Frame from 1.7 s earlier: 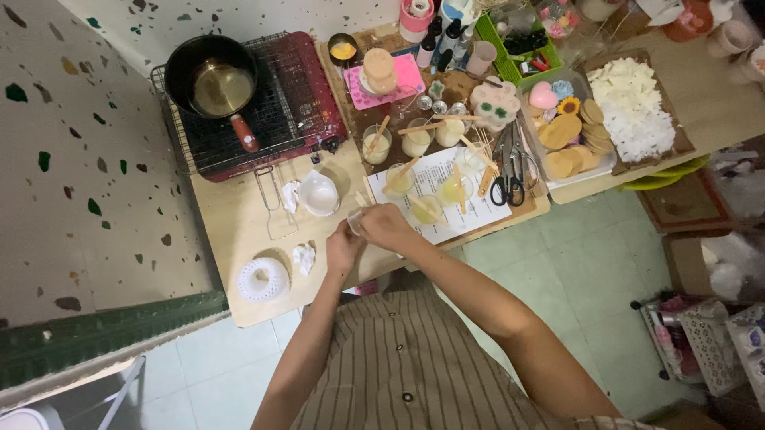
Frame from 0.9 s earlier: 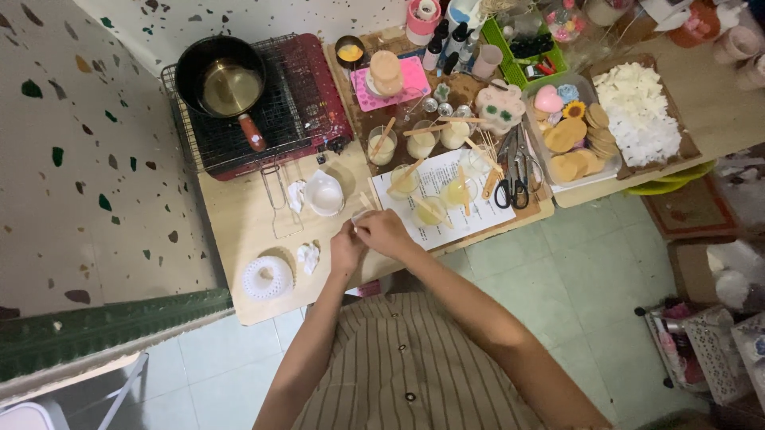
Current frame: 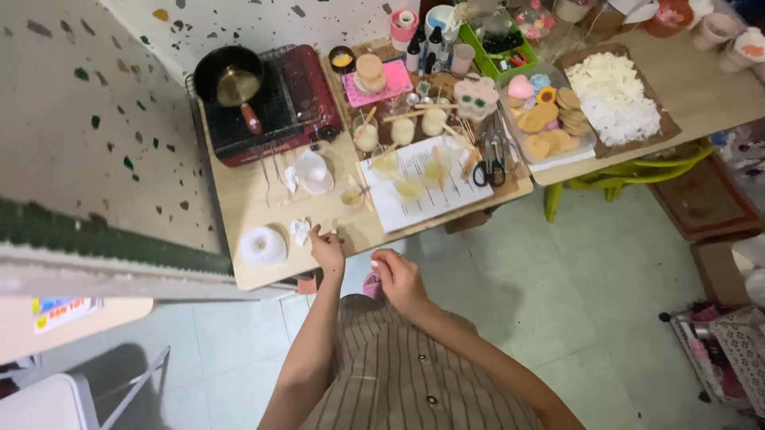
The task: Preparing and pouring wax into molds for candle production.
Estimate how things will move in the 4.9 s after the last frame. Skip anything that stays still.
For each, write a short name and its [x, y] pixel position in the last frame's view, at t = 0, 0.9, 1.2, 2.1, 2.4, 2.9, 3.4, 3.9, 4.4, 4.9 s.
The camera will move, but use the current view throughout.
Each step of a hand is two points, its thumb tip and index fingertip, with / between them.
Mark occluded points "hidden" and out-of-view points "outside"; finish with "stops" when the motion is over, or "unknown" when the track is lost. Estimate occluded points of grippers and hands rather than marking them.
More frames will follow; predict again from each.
glass jar candle with wick and wooden holder: [434, 122] [434, 122] [434, 122] [434, 122] [434, 122] [418, 114] [424, 87] outside outside outside
left hand: [333, 233]/[320, 225] [462, 352]/[452, 329] [437, 332]/[453, 312] [239, 110]/[272, 103] [208, 149]/[233, 141] [220, 156]/[239, 150] [242, 150]/[260, 144] [353, 61]/[378, 61] outside outside
right hand: [376, 262]/[376, 257] [511, 379]/[484, 341] [464, 346]/[462, 321] [437, 106]/[444, 95] [422, 116]/[433, 95] [413, 121]/[425, 108] [417, 98]/[427, 78] outside outside outside

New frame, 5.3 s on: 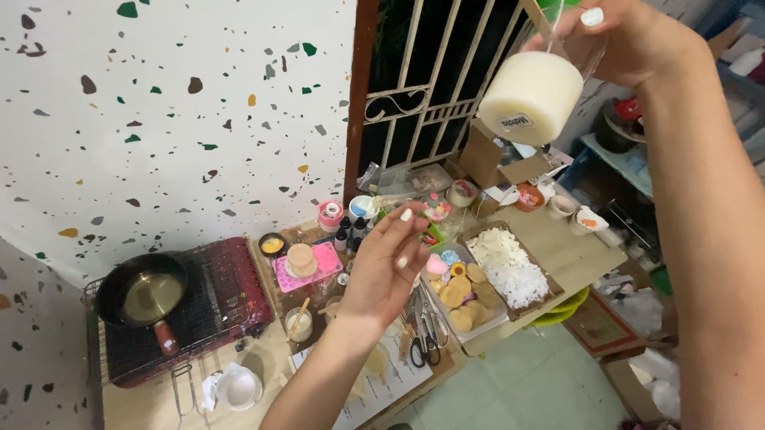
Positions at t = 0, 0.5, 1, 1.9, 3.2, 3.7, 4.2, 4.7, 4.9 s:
glass jar candle with wick and wooden holder: [538, 86] [542, 99] [495, 157] [390, 261] [349, 302] stops
thin metal stirring spoon: [293, 403] [293, 403] [293, 403] [293, 403] [293, 403] [279, 412] hidden hidden hidden
left hand: [401, 220]/[415, 210] [408, 230]/[413, 218] [414, 223]/[453, 209] [233, 347]/[235, 342] outside outside outside/[265, 421] outside/[276, 417] outside/[276, 418]
right hand: [586, 34]/[559, 35] [600, 40]/[552, 62] [533, 134]/[489, 113] [396, 267]/[401, 247] [362, 294]/[369, 280] [295, 426]/[300, 403] [266, 422]/[259, 414] [265, 429]/[261, 422] [268, 429]/[267, 425]

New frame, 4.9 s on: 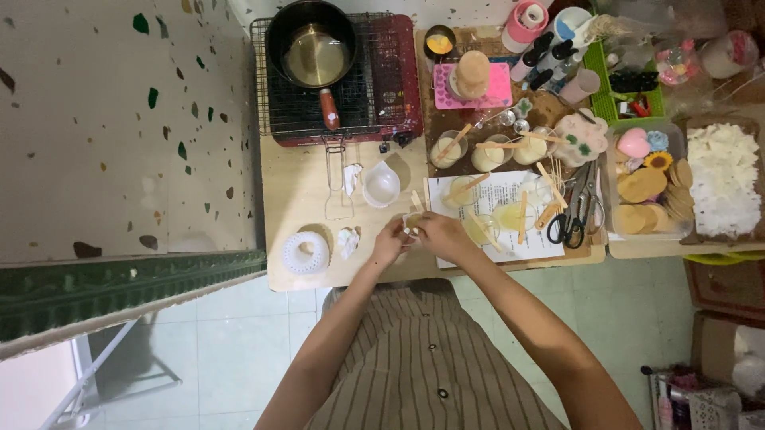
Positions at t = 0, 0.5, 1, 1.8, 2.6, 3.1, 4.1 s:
left hand: [404, 233]/[407, 221] [404, 232]/[404, 220] [404, 232]/[405, 219] [404, 231]/[404, 219] [403, 230]/[404, 219] [404, 230]/[404, 219] [414, 238]/[412, 206]

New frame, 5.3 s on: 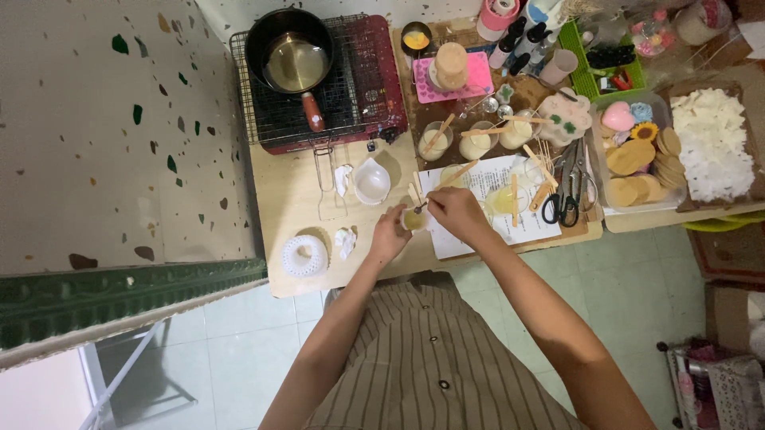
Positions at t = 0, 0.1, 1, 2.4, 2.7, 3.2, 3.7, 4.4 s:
right hand: [431, 203]/[429, 196] [431, 200]/[427, 195] [429, 212]/[423, 205] [424, 222]/[426, 220] [425, 217]/[423, 213] [420, 223]/[418, 218] [422, 219]/[420, 217] [415, 229]/[417, 222]

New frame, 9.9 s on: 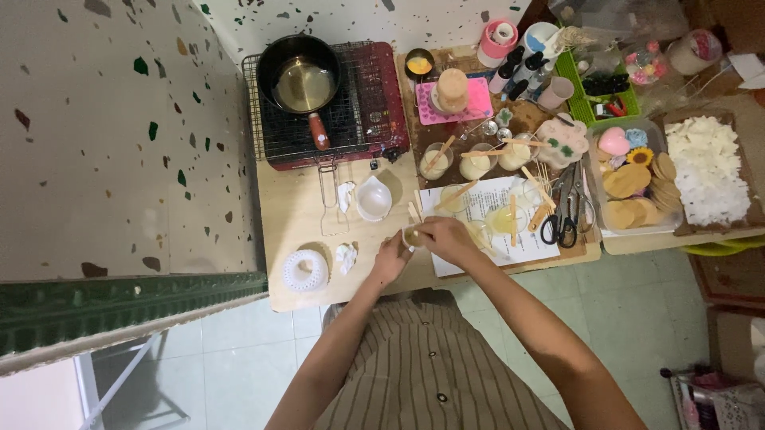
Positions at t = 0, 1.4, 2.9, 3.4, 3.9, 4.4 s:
right hand: [420, 236]/[414, 229] [458, 259]/[452, 249] unknown

